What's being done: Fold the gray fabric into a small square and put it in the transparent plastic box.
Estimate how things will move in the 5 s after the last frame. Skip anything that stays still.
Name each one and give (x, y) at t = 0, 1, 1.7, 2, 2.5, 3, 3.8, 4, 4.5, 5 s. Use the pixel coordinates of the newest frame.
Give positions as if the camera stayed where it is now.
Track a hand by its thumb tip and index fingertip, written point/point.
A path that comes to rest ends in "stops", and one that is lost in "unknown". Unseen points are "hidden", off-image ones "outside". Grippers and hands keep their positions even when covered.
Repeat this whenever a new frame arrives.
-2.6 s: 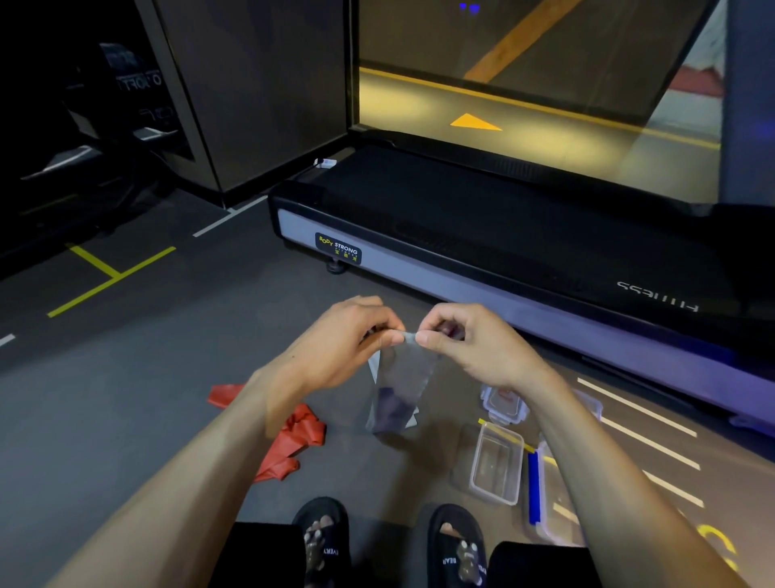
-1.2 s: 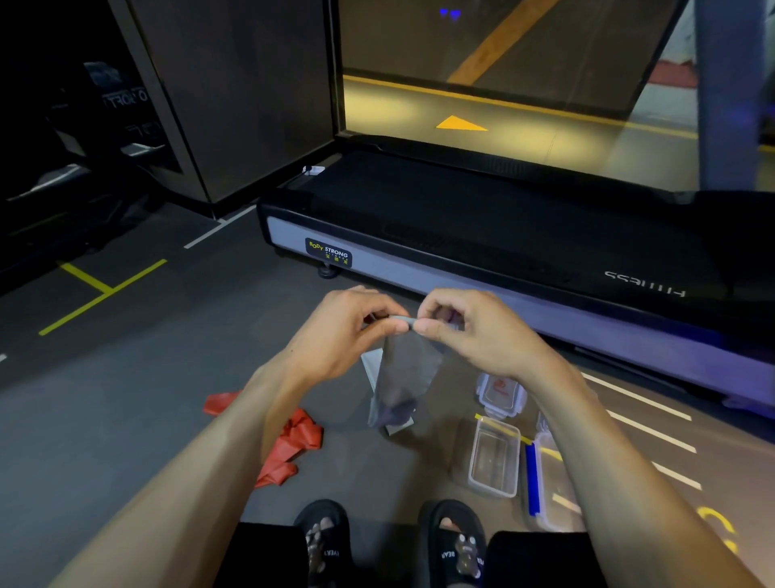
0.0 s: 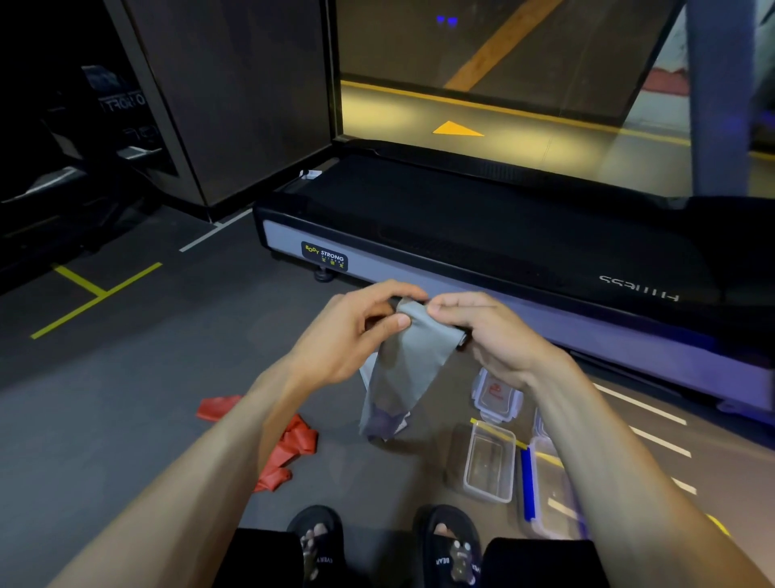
left hand: (408, 318)/(424, 296) (411, 313)/(416, 286) (417, 327)/(425, 300) (419, 331)/(425, 308) (415, 318)/(419, 298) (413, 313)/(417, 320) (413, 314)/(419, 311) (407, 313)/(415, 312) (417, 318)/(425, 321) (415, 312)/(421, 292)
right hand: (427, 310)/(415, 320) (424, 301)/(421, 311) (426, 306)/(419, 327) (427, 313)/(423, 321) (415, 324)/(423, 320) (435, 299)/(442, 304) (427, 305)/(425, 330) (420, 318)/(423, 317) (431, 301)/(437, 311) (433, 298)/(430, 315)

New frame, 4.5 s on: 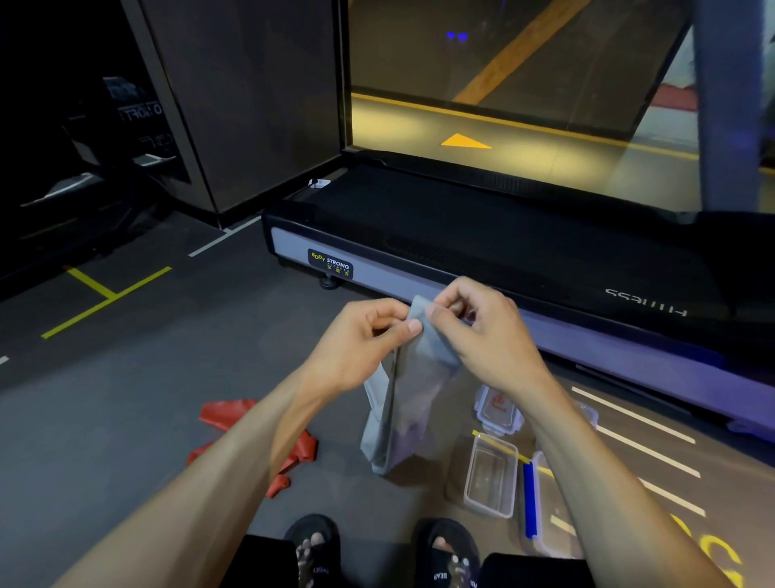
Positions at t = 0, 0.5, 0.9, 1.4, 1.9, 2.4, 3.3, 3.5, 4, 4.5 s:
gray fabric band: (411, 386) (409, 382) (407, 386) (407, 388) (408, 388) (410, 377) (417, 373) (415, 374) (406, 381) (420, 372)
left hand: (417, 326)/(425, 329) (415, 320)/(422, 300) (415, 329)/(420, 321) (418, 324)/(421, 304) (417, 331)/(420, 299) (411, 317)/(419, 302) (414, 325)/(425, 336) (412, 324)/(427, 323) (411, 317)/(423, 315) (417, 326)/(432, 332)
right hand: (431, 309)/(437, 319) (433, 307)/(430, 323) (426, 318)/(423, 326) (422, 324)/(427, 326) (427, 316)/(424, 323) (429, 302)/(421, 321) (445, 300)/(436, 295) (443, 302)/(431, 307) (416, 316)/(421, 326) (430, 298)/(433, 320)

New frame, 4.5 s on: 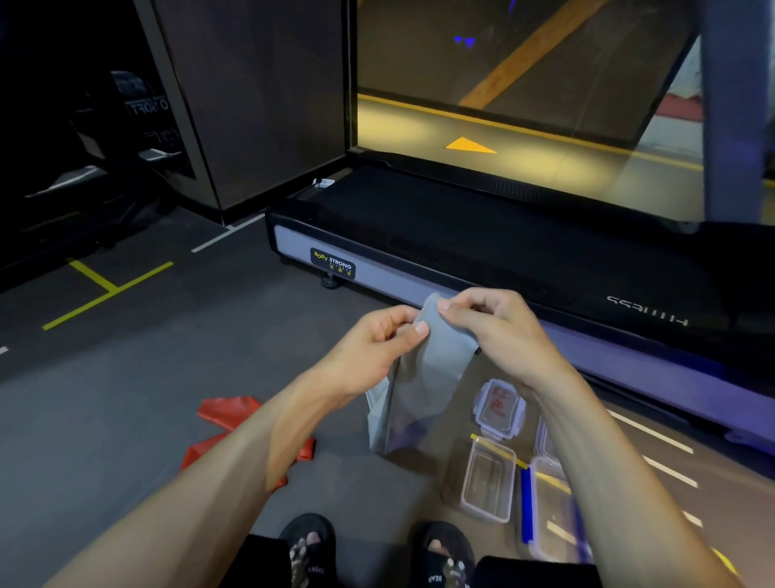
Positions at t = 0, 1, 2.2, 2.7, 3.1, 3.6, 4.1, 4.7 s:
gray fabric band: (423, 373) (412, 371) (410, 396) (408, 366) (411, 356) (408, 360) (410, 379) (424, 374)
left hand: (420, 327)/(436, 334) (420, 315)/(432, 317) (415, 346)/(425, 359) (417, 315)/(424, 332) (418, 300)/(426, 315) (428, 298)/(450, 278) (432, 314)/(442, 314) (432, 326)/(431, 349)
right hand: (435, 300)/(438, 322) (447, 296)/(445, 289) (445, 308)/(443, 323) (445, 290)/(442, 322) (449, 279)/(456, 313) (447, 295)/(443, 292) (437, 322)/(444, 322) (463, 318)/(458, 317)

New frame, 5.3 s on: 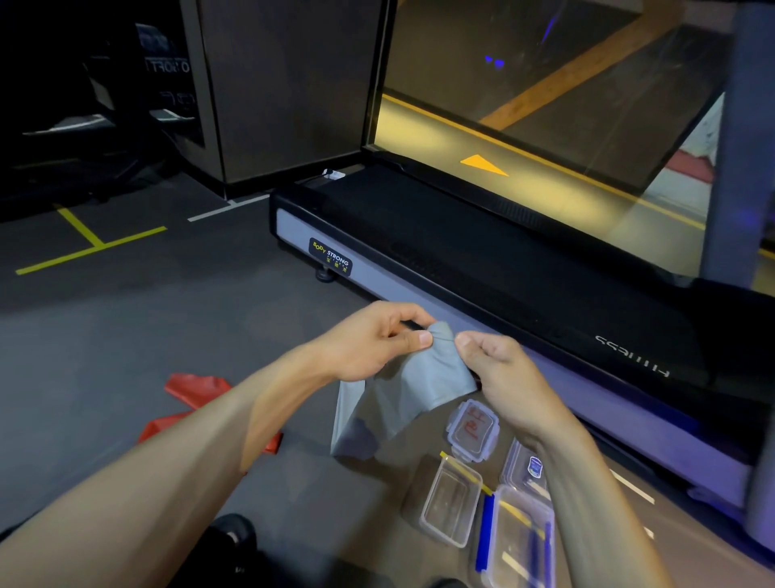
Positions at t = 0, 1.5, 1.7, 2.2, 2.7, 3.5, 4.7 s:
gray fabric band: (403, 388) (414, 368) (410, 370) (406, 369) (408, 373) (425, 368) (417, 370)
left hand: (431, 335)/(433, 335) (411, 330)/(418, 347) (413, 325)/(418, 347) (419, 317)/(393, 344) (427, 322)/(395, 345) (438, 325)/(438, 339) (437, 322)/(454, 290)
right hand: (456, 330)/(435, 362) (470, 300)/(461, 314) (471, 310)/(450, 325) (468, 316)/(433, 326) (468, 297)/(430, 321) (463, 270)/(469, 323) (457, 277)/(454, 320)

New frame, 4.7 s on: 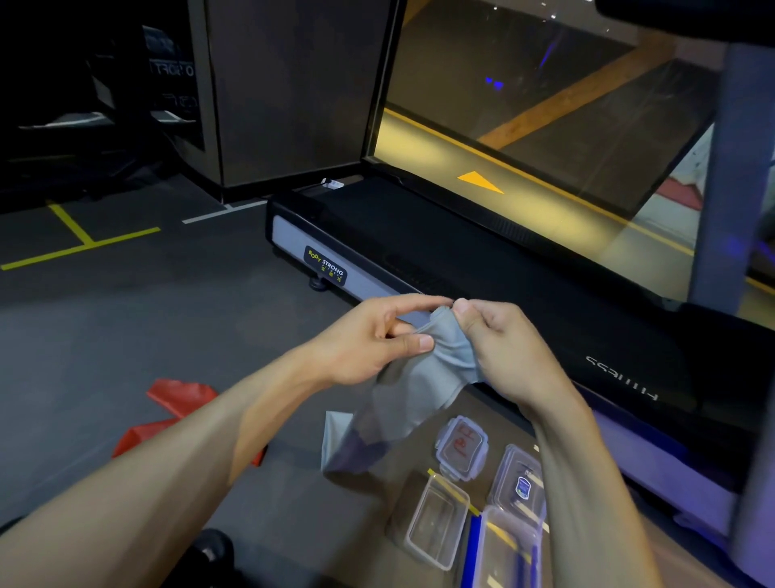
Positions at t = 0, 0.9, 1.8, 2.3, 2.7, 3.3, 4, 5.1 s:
gray fabric band: (409, 388) (408, 377) (413, 374) (405, 379) (414, 379) (403, 386) (421, 374) (430, 355)
left hand: (432, 340)/(450, 308) (431, 322)/(441, 299) (422, 325)/(436, 329) (422, 328)/(436, 335) (423, 329)/(437, 344) (427, 319)/(445, 298) (425, 317)/(431, 337) (426, 332)/(410, 319)
right hand: (454, 296)/(449, 338) (437, 307)/(440, 294) (463, 278)/(455, 290) (460, 282)/(456, 320) (466, 279)/(455, 289) (425, 312)/(433, 309) (466, 271)/(464, 281) (484, 230)/(473, 245)

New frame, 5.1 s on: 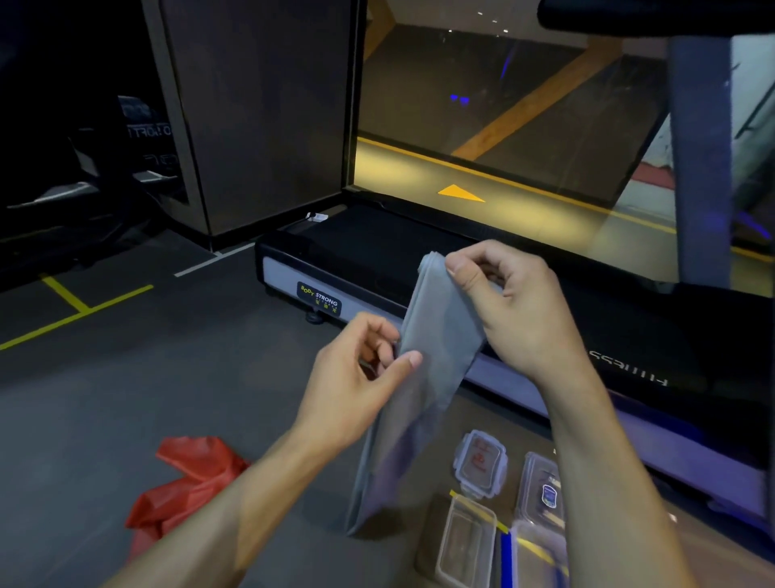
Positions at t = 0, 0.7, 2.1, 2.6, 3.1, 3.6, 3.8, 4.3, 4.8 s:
gray fabric band: (421, 382) (419, 400) (403, 399) (405, 405) (417, 406) stops
left hand: (416, 358)/(398, 347) (405, 370)/(419, 339) (394, 372)/(390, 387) (401, 388)/(413, 393) (419, 403)/(424, 401) (411, 391)/(425, 380) (409, 388)/(424, 381) (415, 385)/(421, 375) (397, 364)/(417, 374)
right hand: (454, 255)/(446, 269) (436, 258)/(426, 271) (416, 267)/(408, 291) (423, 266)/(415, 291) (434, 260)/(428, 293) (438, 260)/(433, 292) (440, 260)/(434, 292) (461, 257)/(450, 291) (471, 262)/(467, 305)

